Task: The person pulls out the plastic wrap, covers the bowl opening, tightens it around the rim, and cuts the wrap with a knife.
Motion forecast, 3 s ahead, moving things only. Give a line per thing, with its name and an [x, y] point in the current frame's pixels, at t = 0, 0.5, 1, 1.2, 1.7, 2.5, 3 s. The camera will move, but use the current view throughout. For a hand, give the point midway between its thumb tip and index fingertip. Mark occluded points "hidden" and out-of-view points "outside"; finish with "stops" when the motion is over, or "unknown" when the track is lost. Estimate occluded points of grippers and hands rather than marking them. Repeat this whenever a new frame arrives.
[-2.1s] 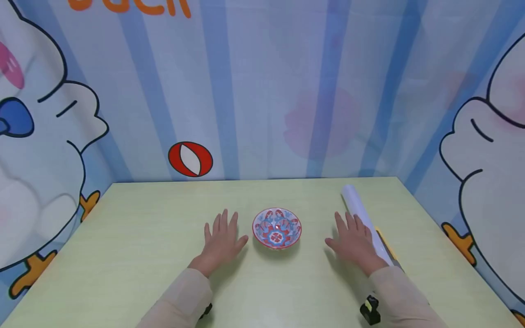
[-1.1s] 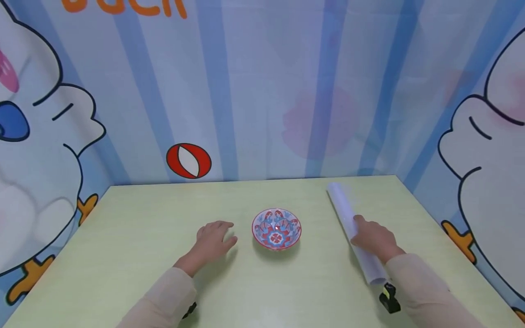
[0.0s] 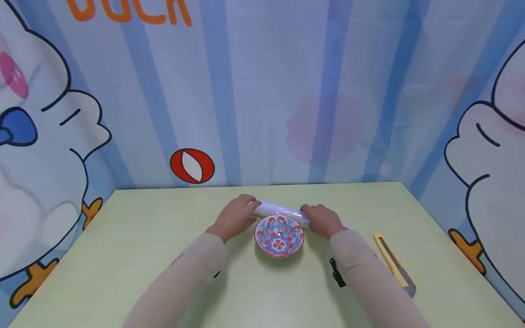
roll of plastic wrap: [297, 217] [289, 215] [288, 217] [287, 218] [285, 220] [282, 215] [281, 214]
left hand: [258, 208] [255, 209] [255, 203] [255, 200] [253, 198] [247, 196] [245, 192]
right hand: [301, 213] [298, 209] [299, 211] [300, 212] [313, 211] [316, 197] [311, 197]

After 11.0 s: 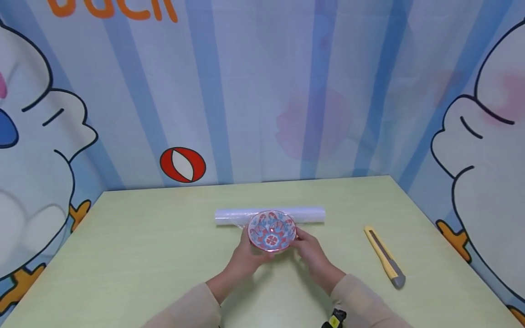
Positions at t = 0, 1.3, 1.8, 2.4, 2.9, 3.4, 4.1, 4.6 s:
roll of plastic wrap: [270, 215] [270, 214] [271, 214] [272, 214] [276, 220] [284, 227] [297, 242] [297, 252]
left hand: [263, 231] [267, 229] [261, 229] [257, 228] [250, 228] [250, 225] [259, 230] [258, 233]
right hand: [287, 228] [311, 209] [301, 210] [307, 216] [307, 233] [306, 247] [293, 263] [297, 235]

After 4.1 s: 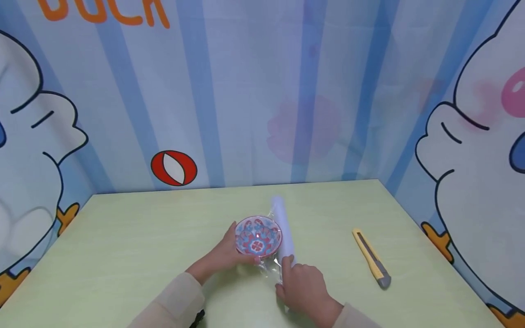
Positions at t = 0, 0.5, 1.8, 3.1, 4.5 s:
roll of plastic wrap: [285, 243] [286, 254] [293, 250] [300, 251] [300, 251]
yellow utility knife: [372, 258] [372, 258] [372, 258] [372, 258] [353, 245]
right hand: [282, 264] [286, 236] [294, 230] [298, 234] [345, 246]

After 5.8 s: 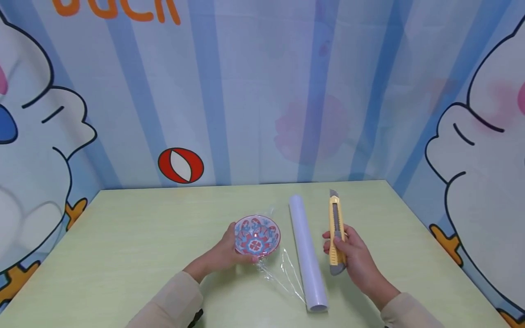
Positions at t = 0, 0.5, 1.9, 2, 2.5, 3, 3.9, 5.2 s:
yellow utility knife: [337, 235] [339, 245] [319, 234] [313, 231] [297, 230] [294, 234] [309, 250] hidden
left hand: [251, 232] [250, 232] [265, 201] [267, 202] [274, 207] [275, 208] [274, 206] [270, 202]
right hand: [326, 224] [330, 223] [306, 217] [303, 216] [291, 217] [288, 224] [297, 238] unknown

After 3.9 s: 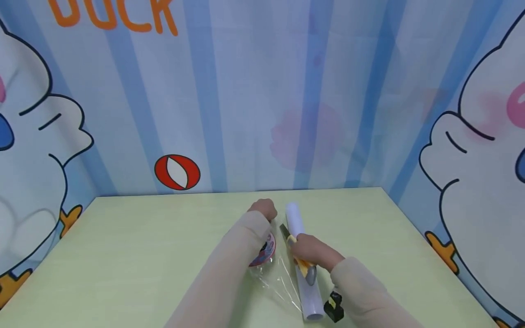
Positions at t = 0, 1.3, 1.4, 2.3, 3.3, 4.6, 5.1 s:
yellow utility knife: [302, 257] hidden hidden [334, 267] [320, 261] [324, 264] [346, 251]
left hand: [269, 212] [265, 208] [262, 209] [242, 238] [248, 242] stops

